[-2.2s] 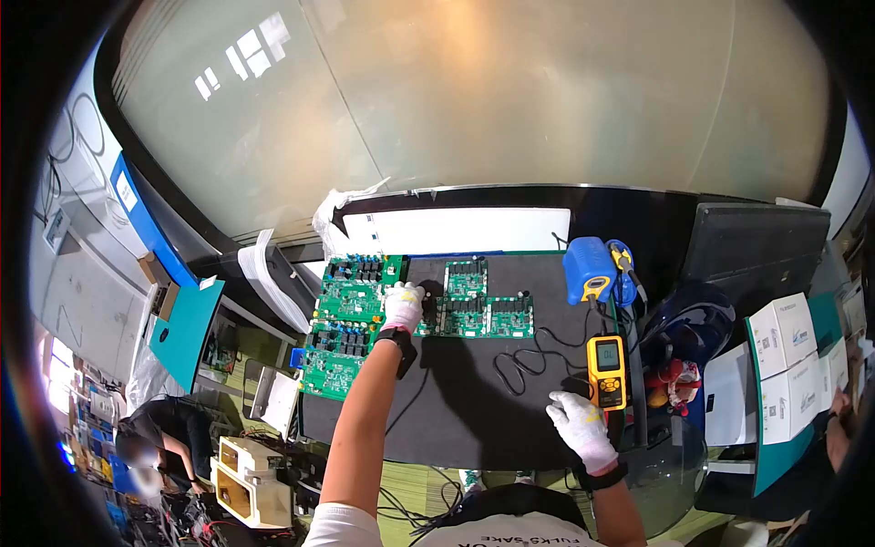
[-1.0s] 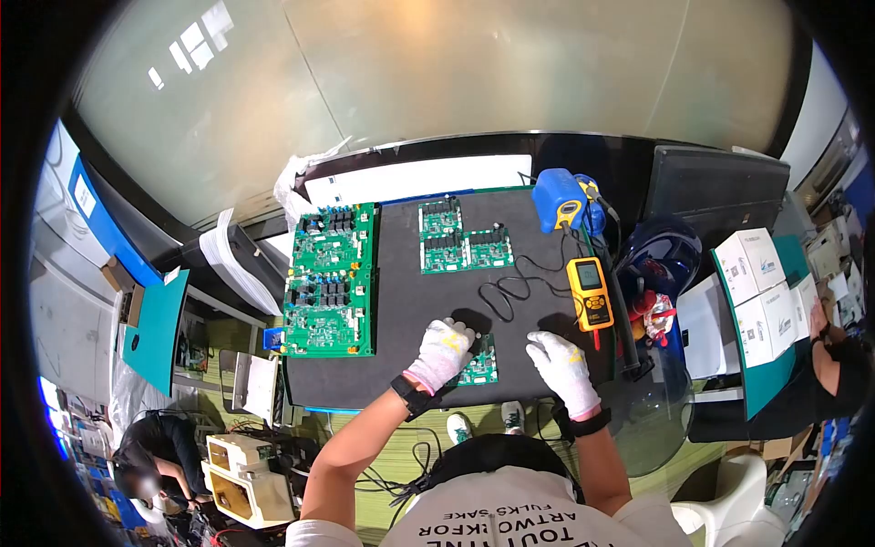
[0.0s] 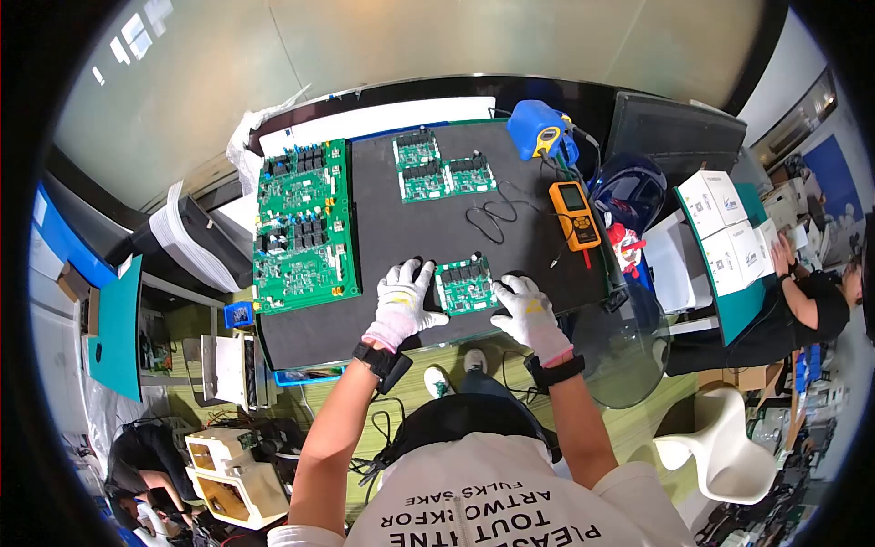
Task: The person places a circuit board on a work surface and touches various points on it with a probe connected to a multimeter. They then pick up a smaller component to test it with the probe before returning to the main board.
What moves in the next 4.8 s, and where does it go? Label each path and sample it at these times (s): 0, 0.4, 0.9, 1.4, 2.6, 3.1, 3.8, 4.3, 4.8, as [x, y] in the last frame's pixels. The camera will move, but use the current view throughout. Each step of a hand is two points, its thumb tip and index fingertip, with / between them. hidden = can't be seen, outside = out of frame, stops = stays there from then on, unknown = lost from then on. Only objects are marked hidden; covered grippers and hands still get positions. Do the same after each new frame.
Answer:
black corded meter probe: [559, 254] [559, 254] [559, 254] [559, 254] [519, 241] [454, 233] [445, 238] [442, 246] [441, 246]
right hand: [496, 320]/[497, 286] [503, 321]/[498, 285] [509, 313]/[498, 280] [558, 268]/[561, 265] [517, 243]/[509, 242] [454, 243]/[455, 239] [444, 246]/[451, 247] [441, 255]/[445, 254] [441, 257]/[444, 256]

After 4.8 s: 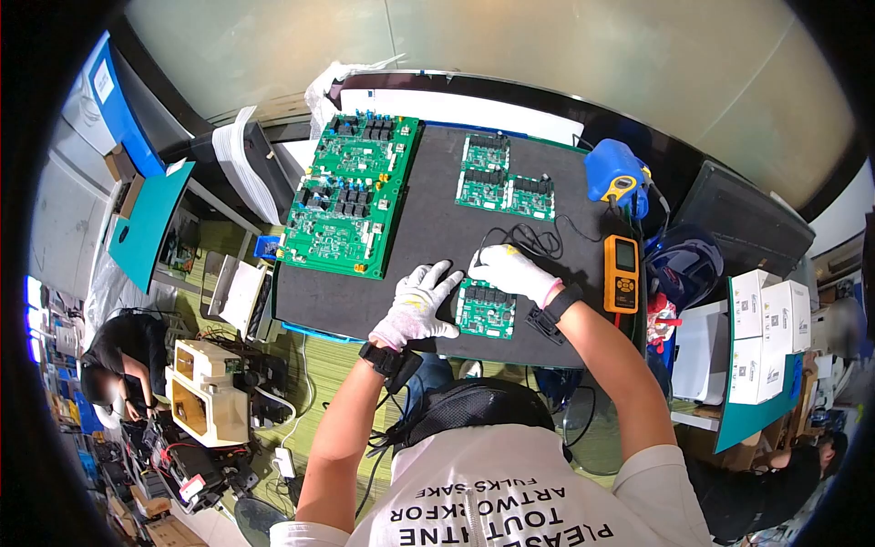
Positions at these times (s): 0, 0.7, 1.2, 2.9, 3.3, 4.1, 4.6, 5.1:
right hand: [473, 272]/[477, 271] [471, 276]/[475, 270] [467, 279]/[483, 268] [471, 275]/[484, 271] [470, 277]/[479, 269] [471, 275]/[482, 270] [475, 270]/[487, 267] [487, 276]/[499, 274]

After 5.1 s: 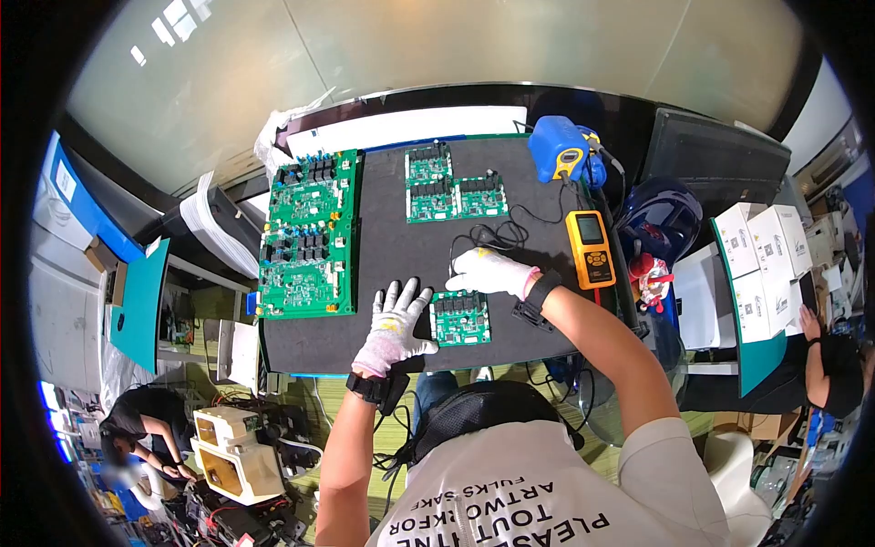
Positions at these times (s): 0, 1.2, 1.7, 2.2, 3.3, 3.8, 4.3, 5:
black corded meter probe: [454, 271] [452, 272] [455, 268] [455, 271] [456, 271] [457, 269] [458, 273] [486, 274]
right hand: [448, 287]/[462, 281] [450, 289]/[463, 281] [451, 285]/[464, 280] [451, 289]/[463, 281] [452, 289]/[463, 281] [451, 288]/[463, 283] [451, 291]/[465, 286] [480, 287]/[488, 284]

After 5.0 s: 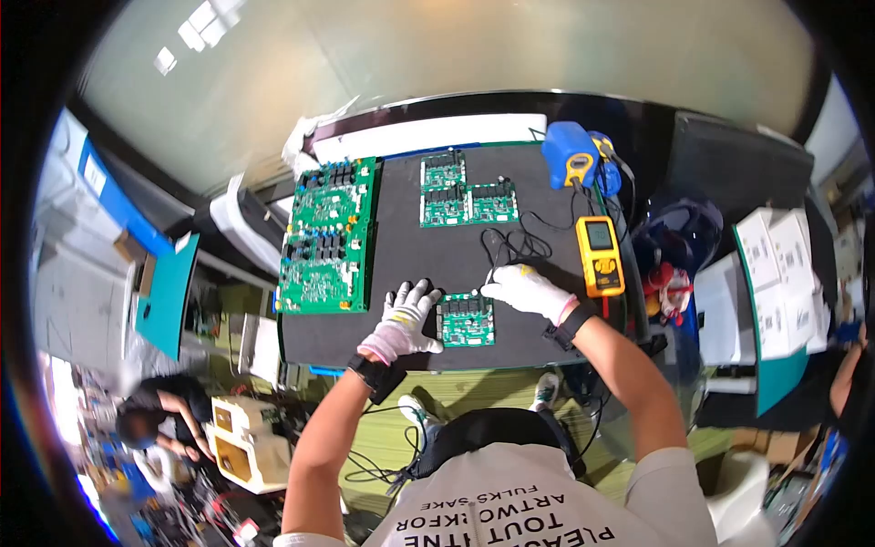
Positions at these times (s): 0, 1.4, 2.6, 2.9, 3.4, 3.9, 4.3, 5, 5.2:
left hand: [436, 352]/[437, 291] [437, 352]/[437, 291] [436, 351]/[437, 291] [437, 351]/[437, 291] [436, 351]/[437, 289] [453, 348]/[460, 289] [450, 331]/[455, 282] stops

